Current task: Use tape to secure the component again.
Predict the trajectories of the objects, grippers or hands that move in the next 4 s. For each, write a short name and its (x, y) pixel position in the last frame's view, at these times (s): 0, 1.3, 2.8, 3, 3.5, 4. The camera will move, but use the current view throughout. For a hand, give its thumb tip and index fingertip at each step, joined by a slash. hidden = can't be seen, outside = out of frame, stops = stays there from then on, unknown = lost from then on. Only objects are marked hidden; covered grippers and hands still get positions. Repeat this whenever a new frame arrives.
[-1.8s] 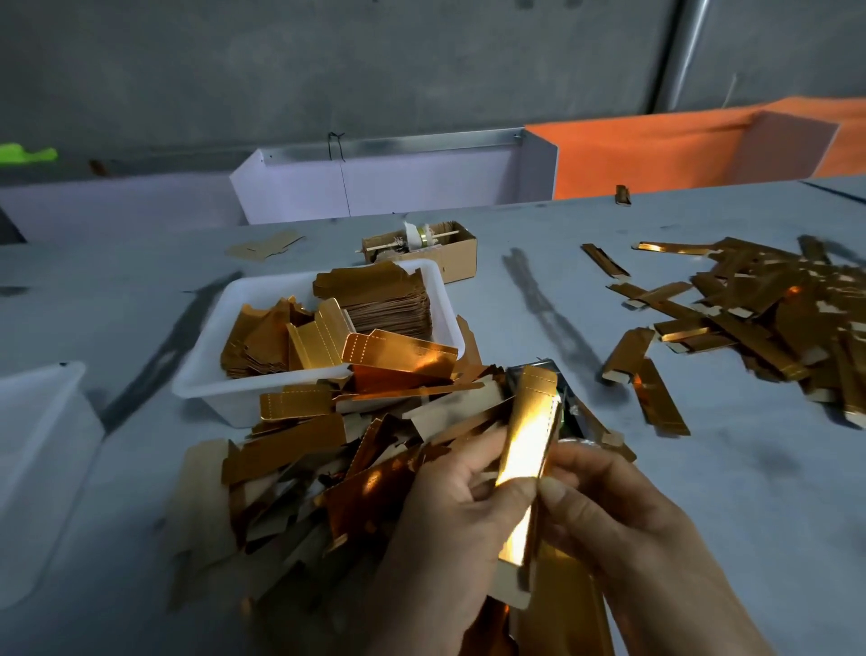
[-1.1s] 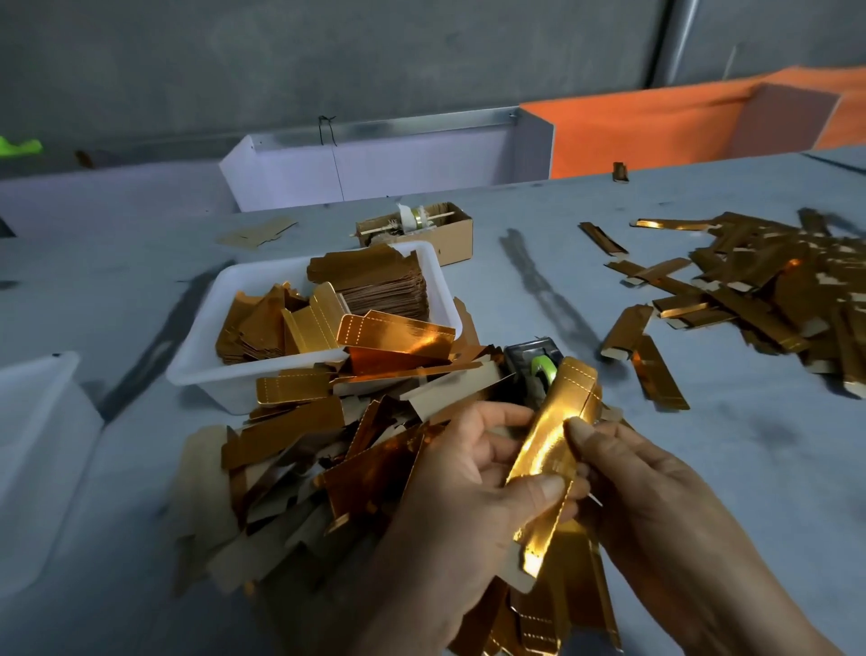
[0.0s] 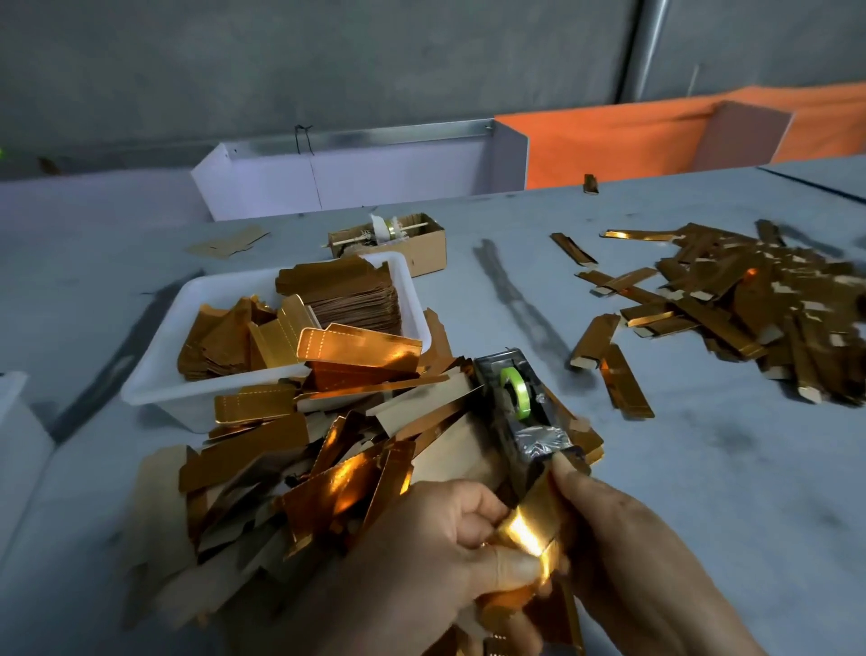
gold foil carton blank: (530, 538) (600, 305) stops
gold foil carton blank: hidden (386, 333) (521, 340) (502, 349) (592, 317) (474, 399)
gold foil carton blank: hidden hidden (413, 373) (413, 373) (367, 430) hidden
left hand: (545, 561)/(542, 537) (355, 355)/(363, 340) (323, 369)/(347, 307) (435, 387)/(392, 272) (355, 402)/(346, 375) (444, 407)/(460, 399)
right hand: (542, 462)/(522, 498) (419, 366)/(441, 259) (561, 383)/(550, 368) (550, 385)/(532, 367) (639, 343)/(629, 338) (481, 475)/(485, 441)

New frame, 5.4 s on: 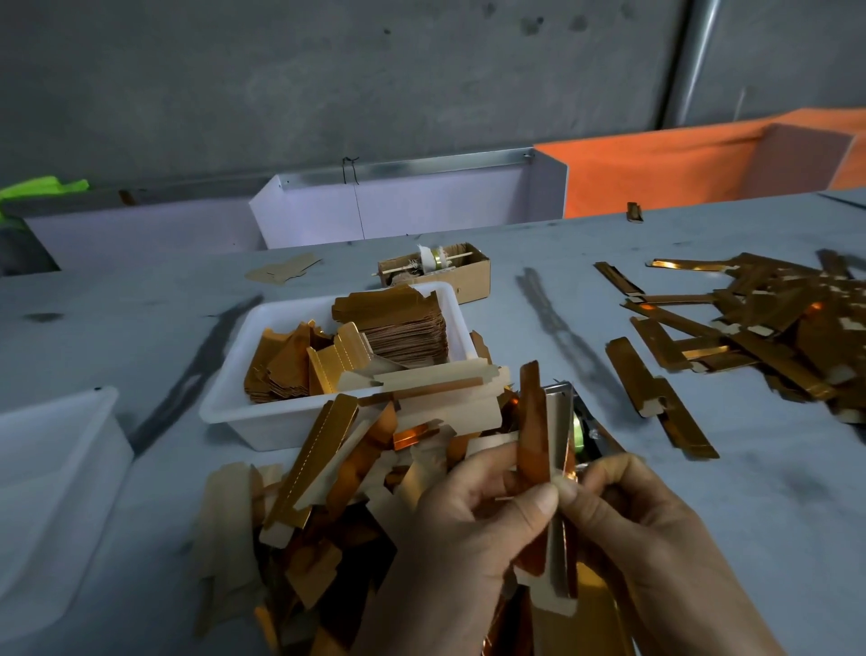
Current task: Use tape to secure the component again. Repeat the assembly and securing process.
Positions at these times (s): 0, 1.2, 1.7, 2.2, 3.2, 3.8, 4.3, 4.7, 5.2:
gold foil carton blank: (547, 484) (529, 519) (541, 531) (542, 552) (533, 514) (588, 516) (581, 506) (593, 506) (594, 508)
left hand: (562, 499)/(556, 447) (548, 522)/(575, 457) (571, 546)/(571, 474) (568, 561)/(577, 503) (541, 531)/(557, 490) (608, 519)/(611, 485) (604, 516)/(605, 485) (612, 516)/(627, 481) (611, 518)/(608, 460)
right hand: (556, 508)/(567, 510) (555, 484)/(553, 497) (550, 503)/(561, 517) (561, 488)/(567, 514) (607, 463)/(601, 483) (604, 463)/(592, 475) (624, 499)/(628, 527) (618, 511)/(620, 529) (673, 515)/(649, 523)

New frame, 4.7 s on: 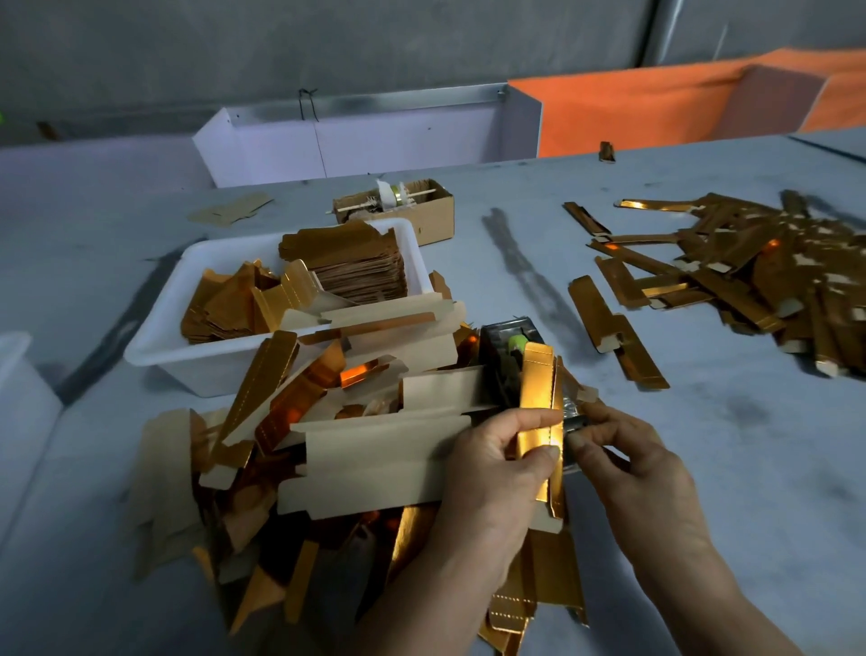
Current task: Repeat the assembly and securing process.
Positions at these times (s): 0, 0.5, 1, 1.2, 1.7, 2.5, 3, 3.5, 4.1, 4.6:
gold foil carton blank: (541, 433) (540, 431) (533, 430) (533, 428) (532, 419) (530, 460) (526, 422) (650, 331) (642, 334) (642, 334)
gold foil carton blank: (445, 390) (445, 390) (445, 390) (445, 390) (445, 390) (445, 390) (445, 390) (409, 378) (463, 329) (408, 314)
left hand: (560, 442)/(575, 407) (557, 442)/(556, 386) (554, 448)/(547, 370) (555, 447)/(557, 371) (552, 442)/(559, 381) (526, 448)/(538, 415) (502, 416)/(475, 347) (378, 355)/(372, 352) (429, 357)/(429, 351) (418, 347)/(417, 335)
right hand: (568, 438)/(568, 455) (616, 434)/(593, 444) (554, 435)/(555, 380) (543, 434)/(564, 397) (522, 434)/(559, 408) (534, 468)/(543, 499) (548, 449)/(540, 466) (641, 349)/(643, 362) (460, 358)/(453, 343) (424, 335)/(415, 313)

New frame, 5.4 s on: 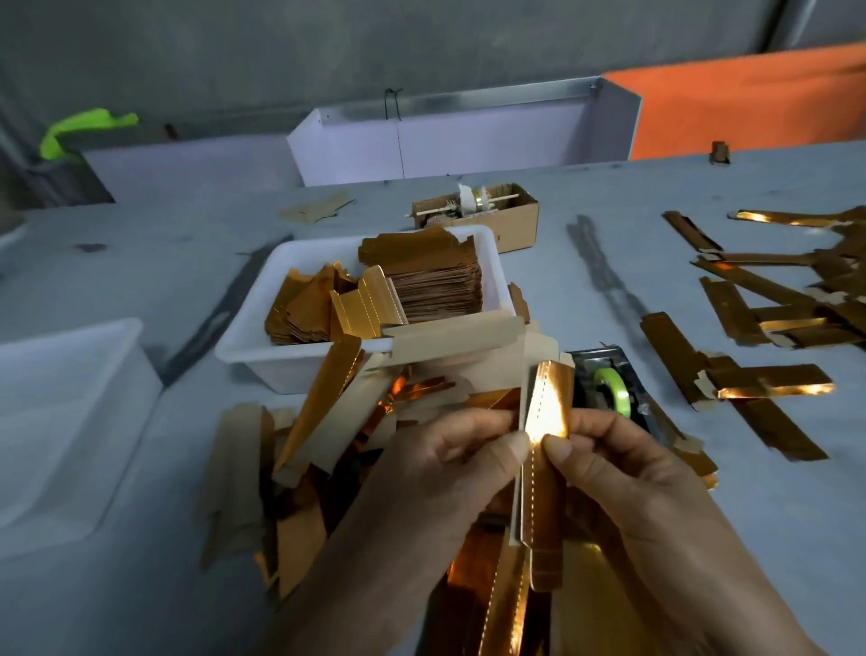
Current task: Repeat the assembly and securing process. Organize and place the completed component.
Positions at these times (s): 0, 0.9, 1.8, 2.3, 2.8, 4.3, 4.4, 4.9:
gold foil carton blank: (544, 467) (602, 486) (579, 499) (611, 501) (635, 510) (638, 509) (638, 509) (642, 496)
left hand: (534, 421)/(534, 411) (586, 463)/(583, 435) (553, 473)/(556, 473) (582, 474)/(589, 476) (610, 493)/(621, 499) (618, 465)/(622, 453) (618, 463)/(623, 456) (630, 453)/(629, 452)
right hand: (557, 456)/(538, 433) (583, 442)/(556, 428) (685, 417)/(675, 429) (641, 453)/(633, 468) (681, 457)/(671, 481) (650, 498)/(626, 425) (643, 488)/(659, 434) (619, 469)/(652, 440)

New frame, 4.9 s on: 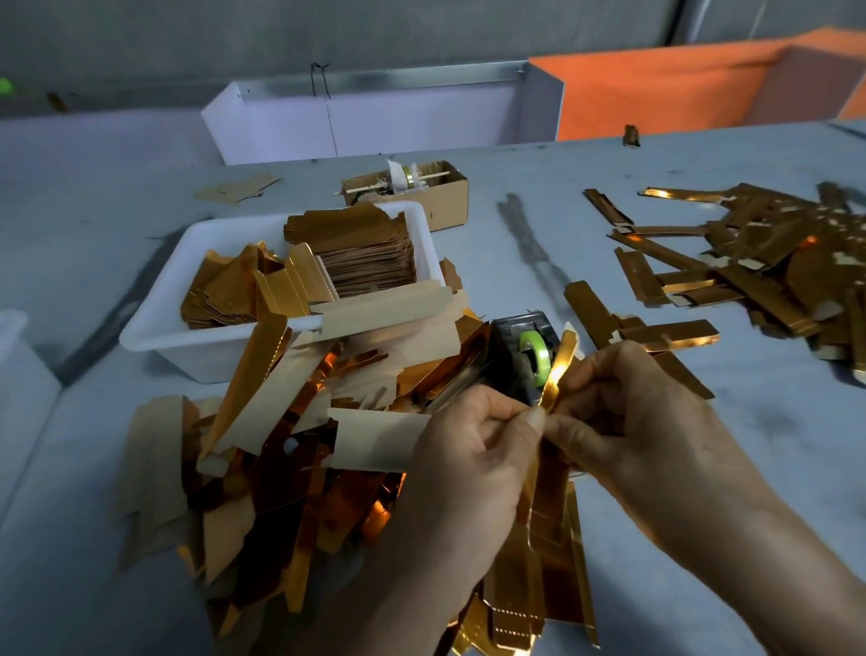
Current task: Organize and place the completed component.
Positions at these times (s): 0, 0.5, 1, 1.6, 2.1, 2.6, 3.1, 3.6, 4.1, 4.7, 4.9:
gold foil carton blank: (549, 433) (536, 393) (520, 397) (689, 370) (663, 323) stops
gold foil carton blank: (384, 440) (384, 440) (384, 440) (436, 461) (412, 372) (461, 437) (473, 447) (489, 445) (508, 463) (510, 482) (494, 482)
left hand: (544, 399)/(545, 400) (514, 376)/(524, 386) (492, 367)/(504, 376) (461, 451)/(453, 369) (379, 322)/(379, 318) (436, 401)/(419, 382) (458, 422)/(449, 405) (465, 435)/(459, 416) (491, 439)/(485, 421) (494, 456)/(495, 452) (478, 451)/(481, 453)
right hand: (535, 416)/(562, 386) (540, 423)/(577, 401) (525, 392)/(493, 378) (706, 334)/(758, 324) (496, 465)/(496, 409) (489, 416)/(480, 403) (479, 447)/(490, 420) (496, 448)/(524, 418) (524, 452)/(529, 429) (509, 480)/(531, 456) (542, 450)/(542, 446)

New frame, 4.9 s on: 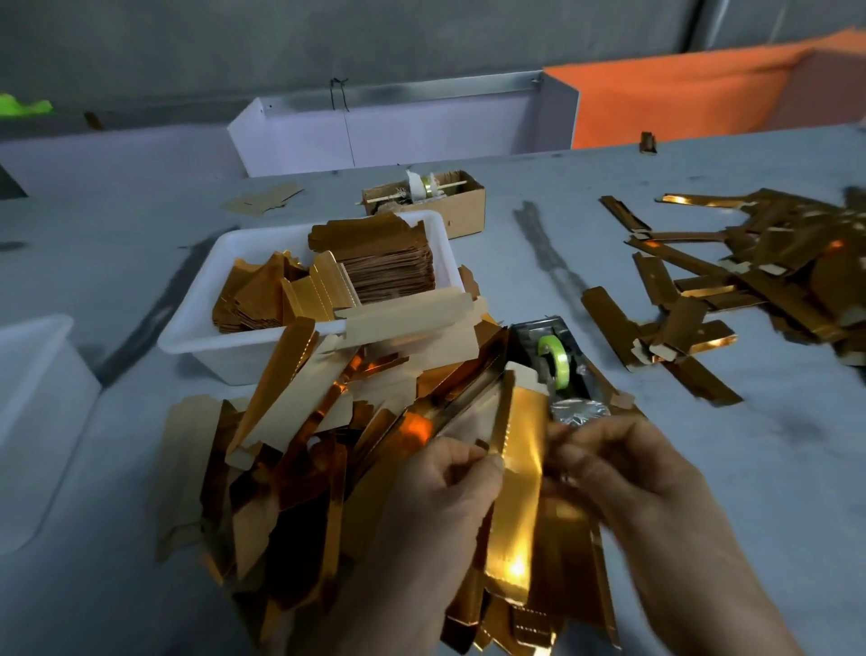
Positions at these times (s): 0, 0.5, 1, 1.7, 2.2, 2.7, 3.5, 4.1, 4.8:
gold foil carton blank: (516, 480) (534, 465) (556, 458) (602, 439) (577, 442) (565, 456) (583, 417) (558, 464) (557, 434)
left hand: (499, 450)/(502, 453) (513, 440)/(531, 446) (538, 439)/(549, 446) (584, 411)/(584, 410) (562, 412)/(564, 408) (560, 430)/(561, 415) (561, 412)/(578, 426) (531, 426)/(538, 429) (525, 406)/(557, 408)
right hand: (562, 450)/(562, 446) (577, 413)/(575, 431) (601, 402)/(594, 426) (598, 448)/(590, 445) (639, 466)/(597, 447) (579, 449)/(581, 383) (551, 423)/(594, 380) (546, 457)/(517, 432) (571, 445)/(553, 381)

